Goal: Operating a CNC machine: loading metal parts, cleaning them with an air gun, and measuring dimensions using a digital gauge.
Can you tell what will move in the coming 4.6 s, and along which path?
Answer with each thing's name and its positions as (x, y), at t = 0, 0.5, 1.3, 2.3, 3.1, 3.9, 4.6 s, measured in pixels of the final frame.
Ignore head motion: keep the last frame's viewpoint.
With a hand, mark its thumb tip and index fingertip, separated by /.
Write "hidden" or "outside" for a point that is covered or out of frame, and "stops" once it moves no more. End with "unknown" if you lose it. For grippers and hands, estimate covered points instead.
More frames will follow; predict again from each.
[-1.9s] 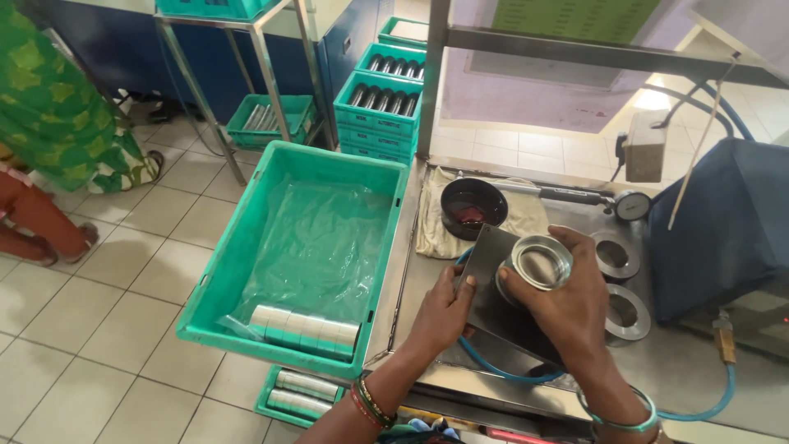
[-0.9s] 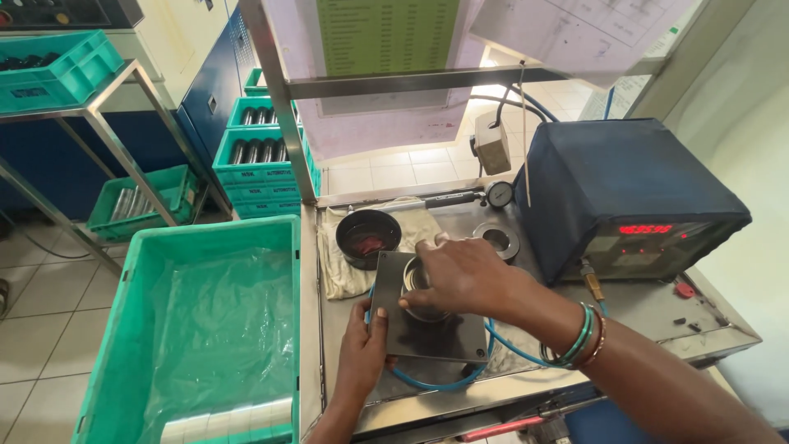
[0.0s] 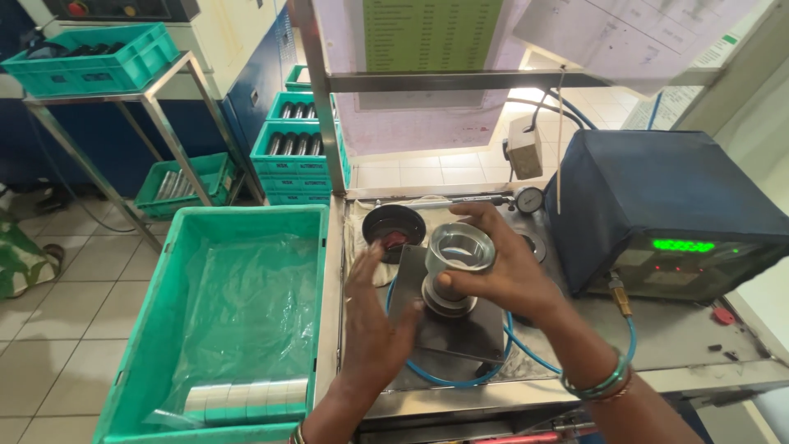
shiny machined metal ring: (460, 252) (433, 280) (460, 274) (451, 273) (451, 279) (439, 282) (446, 275)
left hand: (419, 300)/(377, 253) (421, 256)/(408, 244) (401, 295)/(409, 306) (396, 294)/(407, 312) (397, 294)/(410, 300) stops
right hand: (442, 279)/(456, 210) (423, 345)/(427, 236) (434, 299)/(452, 236) (418, 285)/(460, 246) (396, 402)/(405, 396) (453, 307)/(422, 272) (433, 313)/(438, 233)

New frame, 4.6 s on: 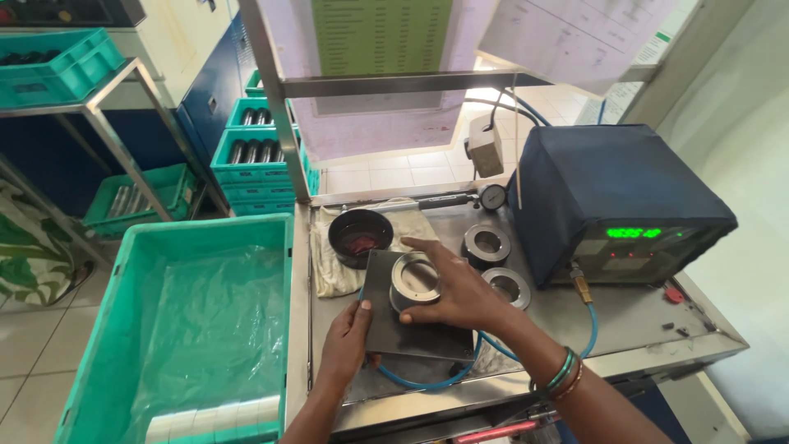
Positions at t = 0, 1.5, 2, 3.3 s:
left hand: (365, 302)/(381, 308) (166, 382)/(146, 386) (475, 368)/(485, 359) outside
right hand: (404, 320)/(404, 240) outside outside unknown

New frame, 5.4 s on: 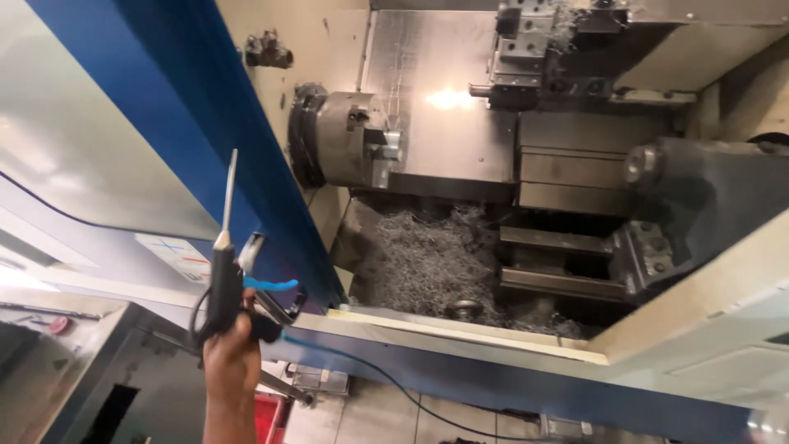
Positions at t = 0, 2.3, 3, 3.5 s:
thick metal ring blank: hidden (389, 93) (458, 121) (440, 138)
shiny machined metal ring: (391, 146) (371, 87) (430, 117) (425, 131)
black air gun: (223, 284) hidden (399, 213) (339, 139)

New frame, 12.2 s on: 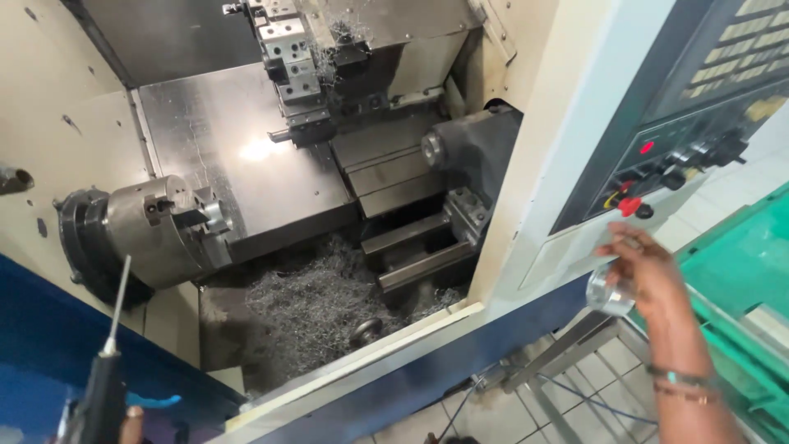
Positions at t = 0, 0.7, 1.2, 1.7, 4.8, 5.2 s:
shiny machined metal ring: (610, 291) (563, 354) hidden hidden outside outside
black air gun: (104, 388) (138, 387) (377, 351) outside (475, 422) (465, 429)
blue sliding machine door with window: (68, 352) outside (167, 249) (284, 319) stops
left hand: (135, 415)/(113, 410) (171, 392)/(136, 403) (390, 374)/(359, 345) outside outside/(287, 437) outside/(300, 442)
right hand: (610, 240)/(606, 229) (569, 315)/(552, 306) unknown

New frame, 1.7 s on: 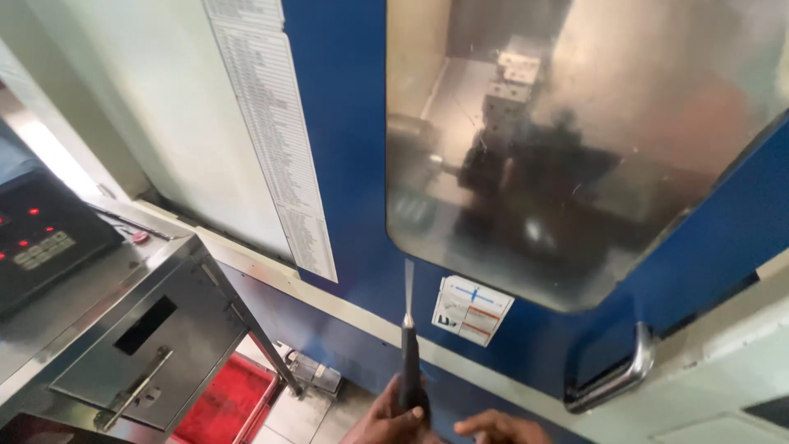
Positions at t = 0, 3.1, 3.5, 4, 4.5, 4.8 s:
shiny machined metal ring: hidden (372, 375) (378, 378) (378, 386) (369, 391) (369, 392)
black air gun: (411, 370) outside outside outside outside outside
left hand: (420, 411)/(419, 380) (392, 338)/(412, 334) (407, 350)/(417, 346) (400, 350)/(415, 357) (398, 363)/(407, 368) (394, 359)/(404, 365)
right hand: (478, 432)/(471, 427) outside outside outside outside outside

